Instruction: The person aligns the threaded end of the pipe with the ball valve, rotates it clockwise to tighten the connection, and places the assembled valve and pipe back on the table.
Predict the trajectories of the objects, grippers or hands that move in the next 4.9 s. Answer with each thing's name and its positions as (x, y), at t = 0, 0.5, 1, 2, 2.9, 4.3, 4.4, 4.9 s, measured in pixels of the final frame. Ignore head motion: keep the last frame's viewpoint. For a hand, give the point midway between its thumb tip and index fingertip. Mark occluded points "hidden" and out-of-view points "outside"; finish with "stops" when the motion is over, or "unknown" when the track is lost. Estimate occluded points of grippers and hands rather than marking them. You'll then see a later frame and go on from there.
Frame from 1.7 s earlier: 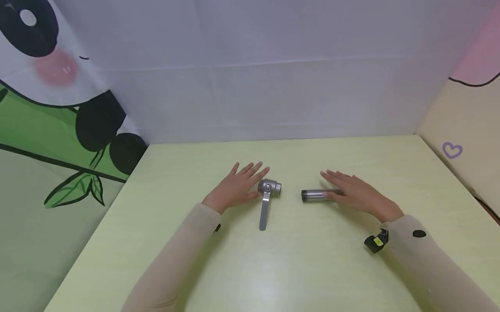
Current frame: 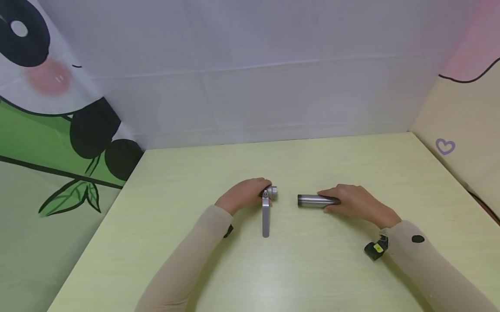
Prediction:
threaded steel pipe: (323, 201) (321, 188) (320, 187) (311, 198) (311, 199) (310, 192) stops
left hand: (263, 197) (264, 185) (265, 189) (269, 199) stops
right hand: (314, 201) (311, 189) (312, 190) (303, 200) (301, 201) (302, 193) (302, 193) (303, 198)

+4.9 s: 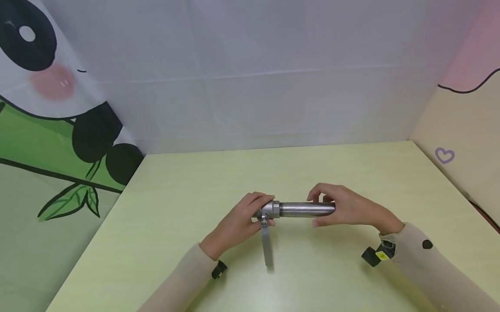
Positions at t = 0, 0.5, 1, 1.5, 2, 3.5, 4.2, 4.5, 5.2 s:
right hand: (303, 213) (304, 211) (303, 203) (304, 206) (305, 210) (300, 208) (299, 206) stops

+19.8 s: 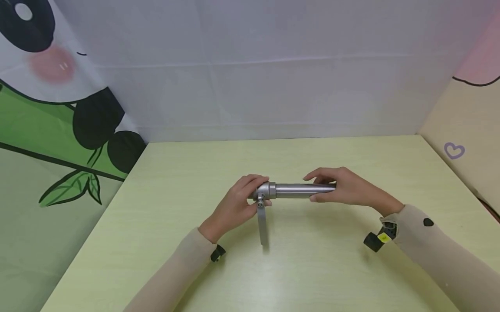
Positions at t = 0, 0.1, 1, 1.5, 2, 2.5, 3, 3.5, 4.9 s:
right hand: (300, 190) (301, 190) (298, 201) (298, 199) (298, 197) (298, 199) (299, 203) stops

